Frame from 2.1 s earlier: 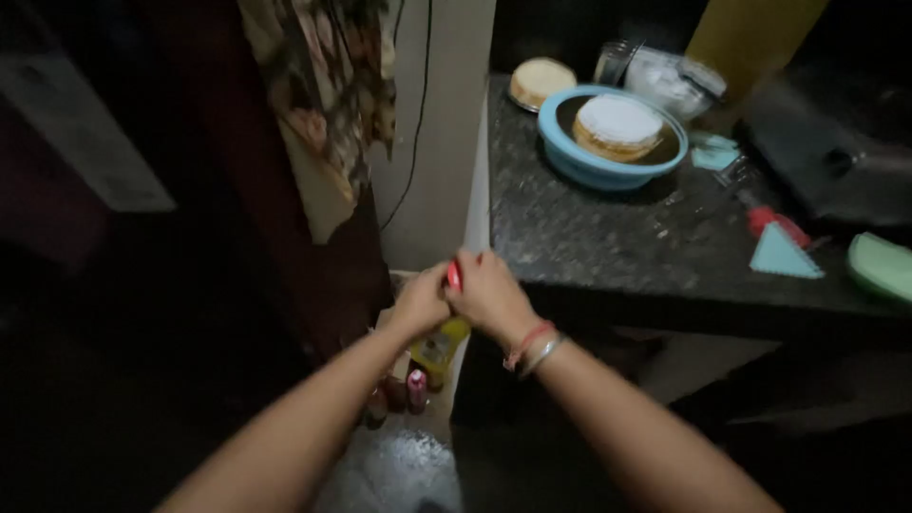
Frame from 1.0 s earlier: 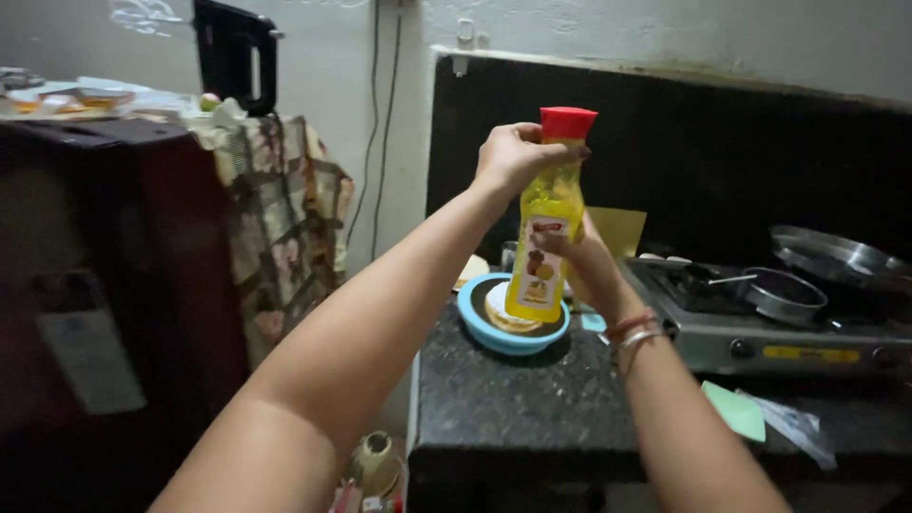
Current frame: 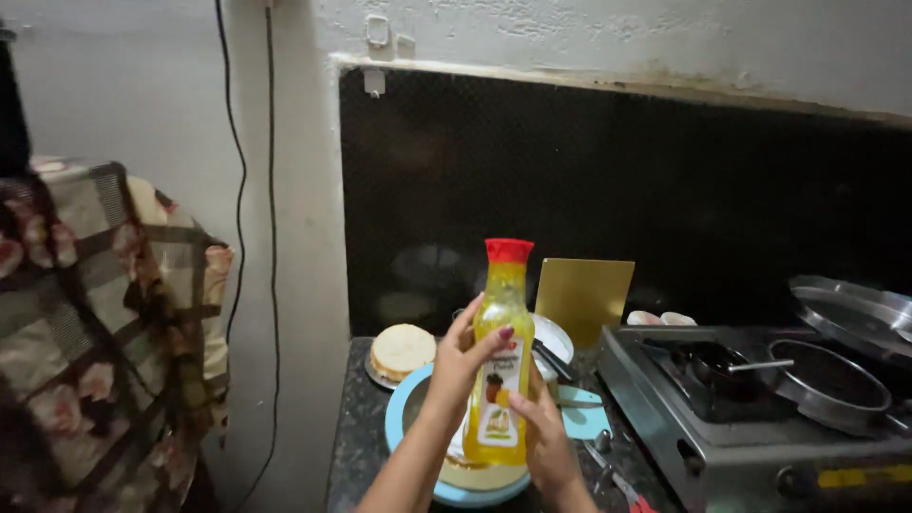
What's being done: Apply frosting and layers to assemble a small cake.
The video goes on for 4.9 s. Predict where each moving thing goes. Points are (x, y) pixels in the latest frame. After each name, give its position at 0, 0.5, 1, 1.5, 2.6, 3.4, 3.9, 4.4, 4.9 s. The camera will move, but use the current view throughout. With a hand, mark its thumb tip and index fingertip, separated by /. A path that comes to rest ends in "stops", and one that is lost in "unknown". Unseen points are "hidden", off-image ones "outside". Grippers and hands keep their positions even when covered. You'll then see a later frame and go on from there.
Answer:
yellow pineapple crush bottle: (500, 370) (505, 371) (463, 343) (402, 343) (373, 382) (379, 380) (369, 388) stops
red bottle cap: (509, 251) (515, 259) (466, 247) (393, 265) (378, 323) (382, 321) (373, 327) stops
black-handled icing spatula: (550, 358) (550, 358) (550, 358) (550, 358) (539, 362) (544, 351) (545, 413) (591, 457) (575, 396)
blue turntable with frosted cake on gold board: (463, 439) (463, 439) (463, 439) (462, 472) (470, 473) (470, 473) (466, 475) stops
left hand: (504, 337)/(487, 293) (511, 384)/(474, 318) (463, 366)/(428, 297) (404, 370)/(366, 311) (372, 417)/(364, 368) (373, 427)/(345, 402) (381, 432)/(375, 448) stops
right hand: (515, 398)/(513, 357) (527, 400)/(519, 374) (550, 491)/(559, 477) (546, 488)/(536, 485) (545, 381)/(553, 364) (551, 369)/(559, 350) (560, 444)/(549, 412) (639, 484)/(603, 457) (589, 385)/(590, 381)

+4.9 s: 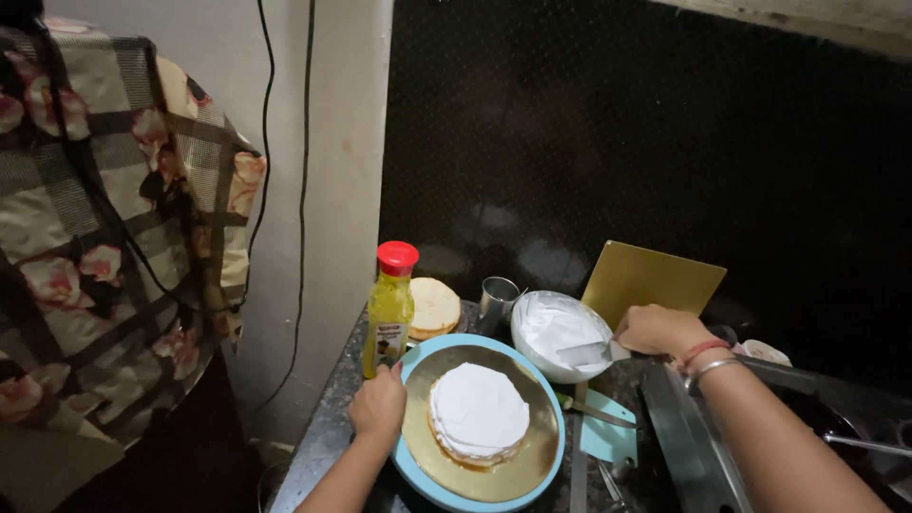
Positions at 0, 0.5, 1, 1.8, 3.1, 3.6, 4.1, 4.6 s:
black-handled icing spatula: (616, 349) (613, 345) (550, 376) (552, 423) (537, 419) (535, 424) (536, 425) (539, 408)
left hand: (397, 364)/(388, 380) (397, 365)/(387, 382) (396, 366)/(386, 382) (391, 375)/(384, 392) (399, 423)/(384, 430) (401, 438)/(385, 442) (400, 436)/(382, 436) (402, 455)/(388, 448)
right hand: (620, 342)/(620, 338) (621, 348)/(610, 342) (579, 410)/(561, 379) (594, 456)/(545, 419) (561, 446)/(522, 411) (551, 445)/(518, 416) (549, 443)/(520, 417) (572, 452)/(537, 411)

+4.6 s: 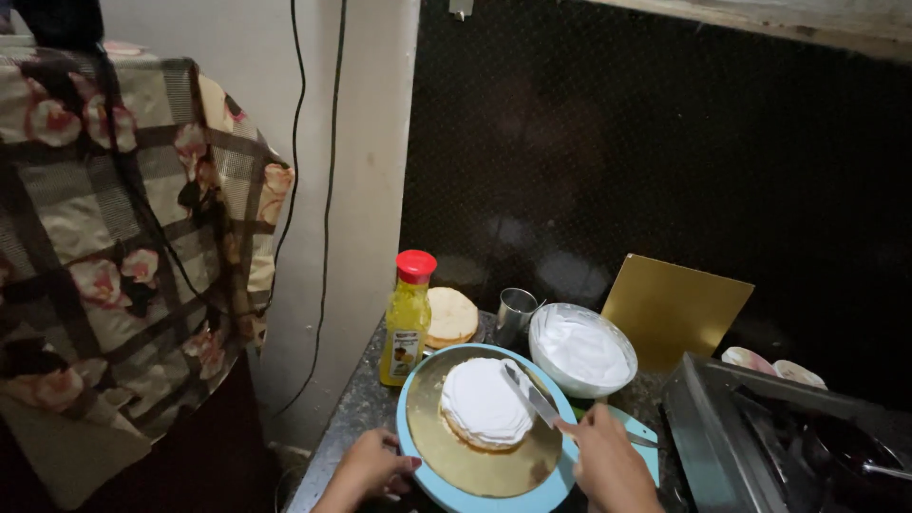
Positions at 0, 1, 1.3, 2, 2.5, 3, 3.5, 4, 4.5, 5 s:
black-handled icing spatula: (556, 419) (520, 454) (544, 434) (551, 450) (587, 341) (582, 340) (587, 354) stops
left hand: (419, 462)/(405, 455) (424, 446)/(409, 451) (429, 452)/(406, 459) (417, 447)/(391, 424) (419, 308)/(375, 274) (444, 280)/(437, 255) (438, 285)/(436, 258) (433, 293)/(437, 266) (434, 279)/(427, 261) (441, 268)/(400, 259)
right hand: (589, 465)/(553, 422) (579, 502)/(521, 460) (552, 438)/(521, 408) (581, 494)/(564, 465) (580, 356)/(593, 341) (576, 356)/(588, 350) (489, 339)/(512, 299) (404, 344)/(420, 310) (400, 319)/(414, 305) (379, 336)/(412, 311)

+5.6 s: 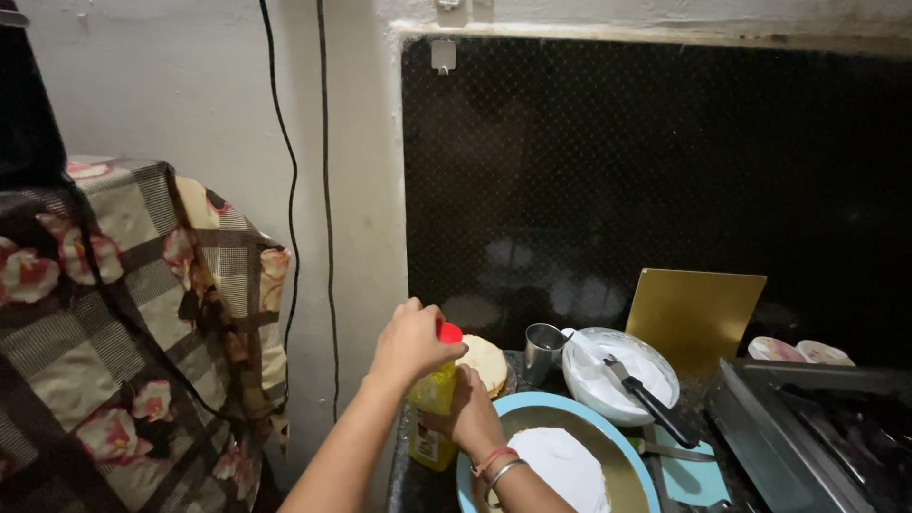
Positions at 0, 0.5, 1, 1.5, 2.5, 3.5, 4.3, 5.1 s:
yellow pineapple crush bottle: (435, 403) (434, 403) (419, 399) (412, 403) (415, 409) (405, 390) (646, 434) (700, 489)
red bottle cap: (446, 335) (401, 343) (387, 347) (397, 366) (376, 353) (351, 392) (383, 407) (397, 425)
left hand: (459, 351)/(442, 325) (397, 316)/(399, 345) (392, 335)/(394, 329) (413, 366)/(401, 342) (405, 372)/(404, 344) (370, 384)/(360, 363) (398, 400)/(400, 387) (414, 420)/(416, 408)
right hand: (422, 420)/(449, 377) (427, 423)/(454, 374) (411, 418)/(439, 367) (410, 434)/(437, 359) (406, 425)/(441, 379) (394, 414)/(417, 363) (657, 479)/(657, 391) (708, 506)/(639, 428)

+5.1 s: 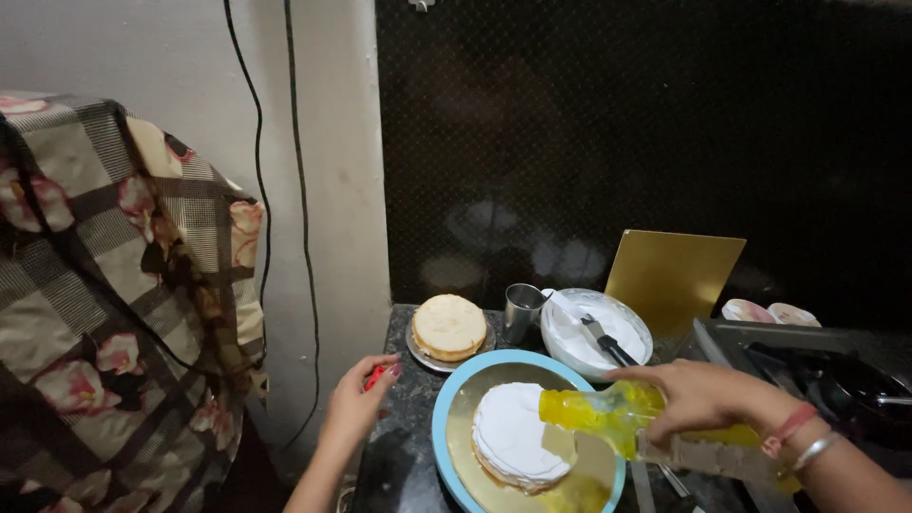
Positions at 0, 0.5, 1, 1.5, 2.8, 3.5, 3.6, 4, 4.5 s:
yellow pineapple crush bottle: (663, 435) (637, 400) (630, 361) (627, 331) (620, 318) (616, 315) (615, 316) (614, 318) (613, 328)
red bottle cap: (376, 378) (408, 367) (461, 334) (505, 352) (507, 349) (499, 352) stops
left hand: (392, 372)/(394, 361) (428, 366)/(422, 352) (479, 345)/(479, 324) (522, 353)/(534, 327) (520, 354)/(535, 329) (514, 356)/(526, 334) stops
right hand: (668, 447)/(610, 379) (636, 416)/(586, 352) (646, 390)/(578, 339) (631, 369)/(573, 326) (623, 354)/(564, 316) (616, 350)/(560, 317) (616, 351)/(559, 319) (614, 350)/(558, 319) (614, 354)/(557, 329)

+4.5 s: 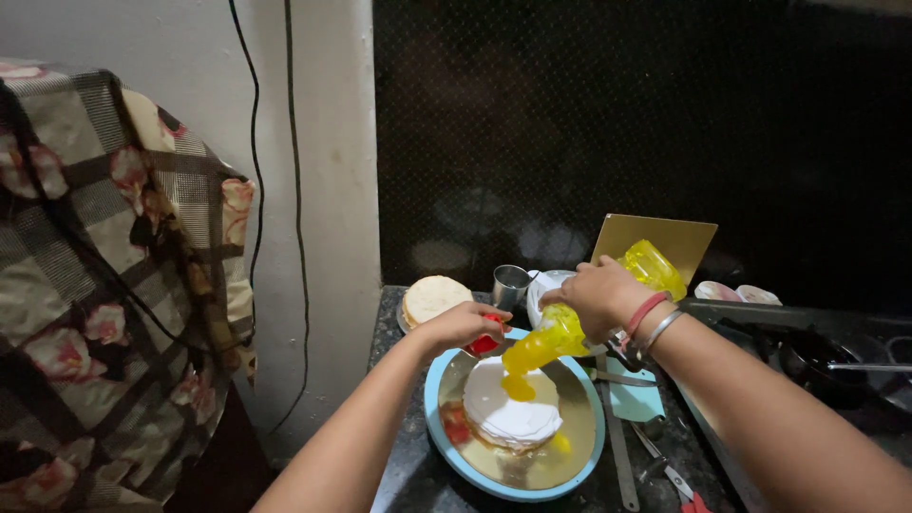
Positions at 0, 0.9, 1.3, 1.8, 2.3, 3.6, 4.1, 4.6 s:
yellow pineapple crush bottle: (596, 311) (608, 331) (622, 349) (622, 355) (603, 345) (435, 290) (380, 342) (385, 340)
red bottle cap: (486, 335) (487, 325) (501, 317) (499, 317) (511, 284) (455, 191) (387, 270) (388, 273)
black-handled icing spatula: (621, 349) (621, 349) (621, 349) (621, 349) (621, 349) (621, 349) (573, 302) (577, 319)
left hand: (502, 338)/(510, 320) (504, 323)/(507, 310) (515, 309)/(520, 303) (514, 300)/(512, 301) (525, 288)/(517, 277) (481, 203)/(463, 189) (405, 274)/(393, 264) (412, 268)/(399, 256)
right hand: (596, 335)/(542, 312) (625, 349)/(562, 311) (637, 365)/(577, 321) (638, 375)/(577, 324) (601, 361)/(560, 302) (427, 316)/(438, 238) (559, 301)/(562, 288) (580, 337)/(582, 320)

